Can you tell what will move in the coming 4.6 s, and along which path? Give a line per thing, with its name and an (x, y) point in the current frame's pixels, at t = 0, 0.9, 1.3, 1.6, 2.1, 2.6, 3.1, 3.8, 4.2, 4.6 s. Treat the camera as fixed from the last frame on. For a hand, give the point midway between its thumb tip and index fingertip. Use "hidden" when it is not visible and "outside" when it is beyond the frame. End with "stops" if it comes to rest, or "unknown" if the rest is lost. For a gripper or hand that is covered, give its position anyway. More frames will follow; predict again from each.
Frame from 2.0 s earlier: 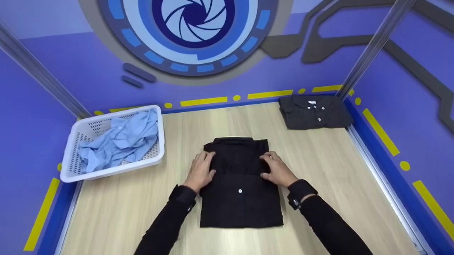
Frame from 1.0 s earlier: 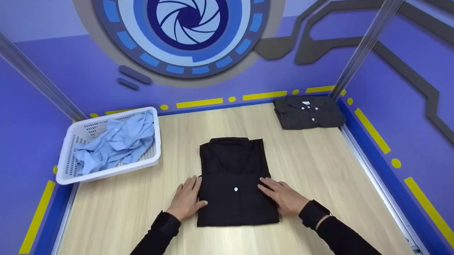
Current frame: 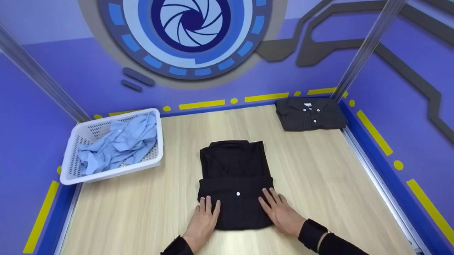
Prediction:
black button-up shirt: (236, 185) (238, 184) (240, 188) (239, 187) (239, 180) (239, 174) (237, 169) (237, 173) stops
left hand: (217, 212) (209, 212) (209, 216) (212, 209) (213, 190) (213, 170) (211, 162) (210, 175) stops
right hand: (269, 209) (277, 207) (281, 209) (284, 205) (276, 188) (271, 160) (269, 159) (271, 174) (269, 170) (271, 169)

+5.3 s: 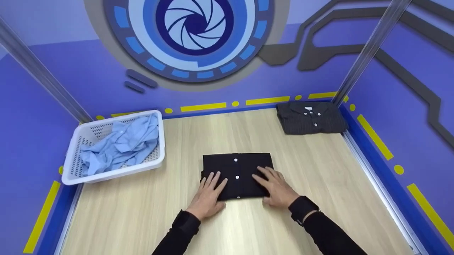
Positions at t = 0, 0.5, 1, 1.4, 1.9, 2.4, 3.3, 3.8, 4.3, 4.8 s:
black button-up shirt: (238, 176) (237, 176) (238, 179) (239, 183) (240, 188) (244, 191) (243, 189) (244, 187) (243, 187) (244, 191)
left hand: (228, 192) (229, 192) (231, 199) (242, 215) (249, 214) (240, 185) (238, 183) (236, 190) (242, 205) (244, 209)
right hand: (262, 187) (259, 190) (262, 187) (265, 180) (269, 174) (255, 195) (254, 213) (265, 199) (270, 182) (282, 178)

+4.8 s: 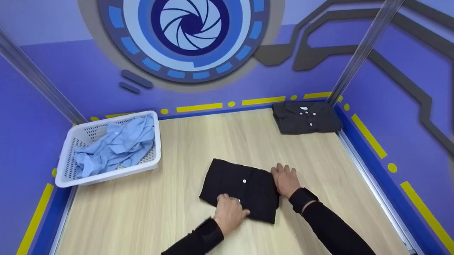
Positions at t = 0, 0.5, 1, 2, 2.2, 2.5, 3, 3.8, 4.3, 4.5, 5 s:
left hand: (241, 209) (230, 173) (227, 178) (223, 194) (222, 192) (221, 190) (222, 188) (221, 180) (221, 183) stops
right hand: (278, 177) (266, 183) (263, 197) (265, 189) (264, 191) (263, 192) (264, 188) (264, 177) (264, 176) (265, 176) (268, 178)

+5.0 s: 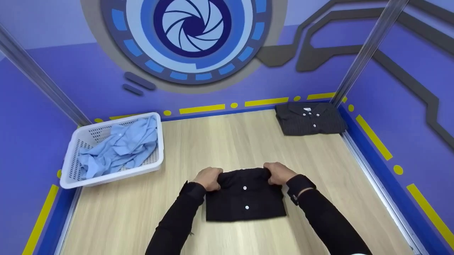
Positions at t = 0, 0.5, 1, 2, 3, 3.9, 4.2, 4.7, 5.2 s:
black button-up shirt: (245, 195) (244, 184) (243, 162) (246, 172) (244, 193) stops
left hand: (222, 185) (220, 173) (220, 156) (221, 182) (228, 212) (225, 197) (223, 196) (223, 196) (219, 194)
right hand: (271, 180) (270, 170) (272, 154) (278, 181) (272, 212) (270, 195) (271, 191) (270, 189) (265, 193)

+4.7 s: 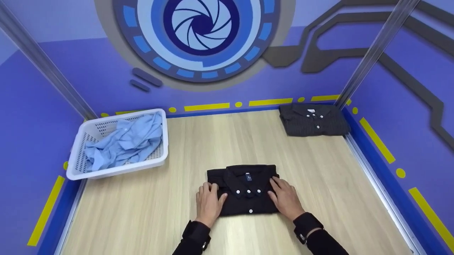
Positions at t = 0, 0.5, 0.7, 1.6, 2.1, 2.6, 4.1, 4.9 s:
black button-up shirt: (245, 191) (245, 190) (245, 190) (249, 188) (259, 182) (273, 176) (315, 119) hidden
left hand: (225, 193) (221, 191) (218, 190) (219, 190) (227, 180) (229, 189) (227, 195) unknown
right hand: (272, 187) (267, 192) (259, 198) (252, 200) (263, 190) (278, 184) (333, 119) unknown

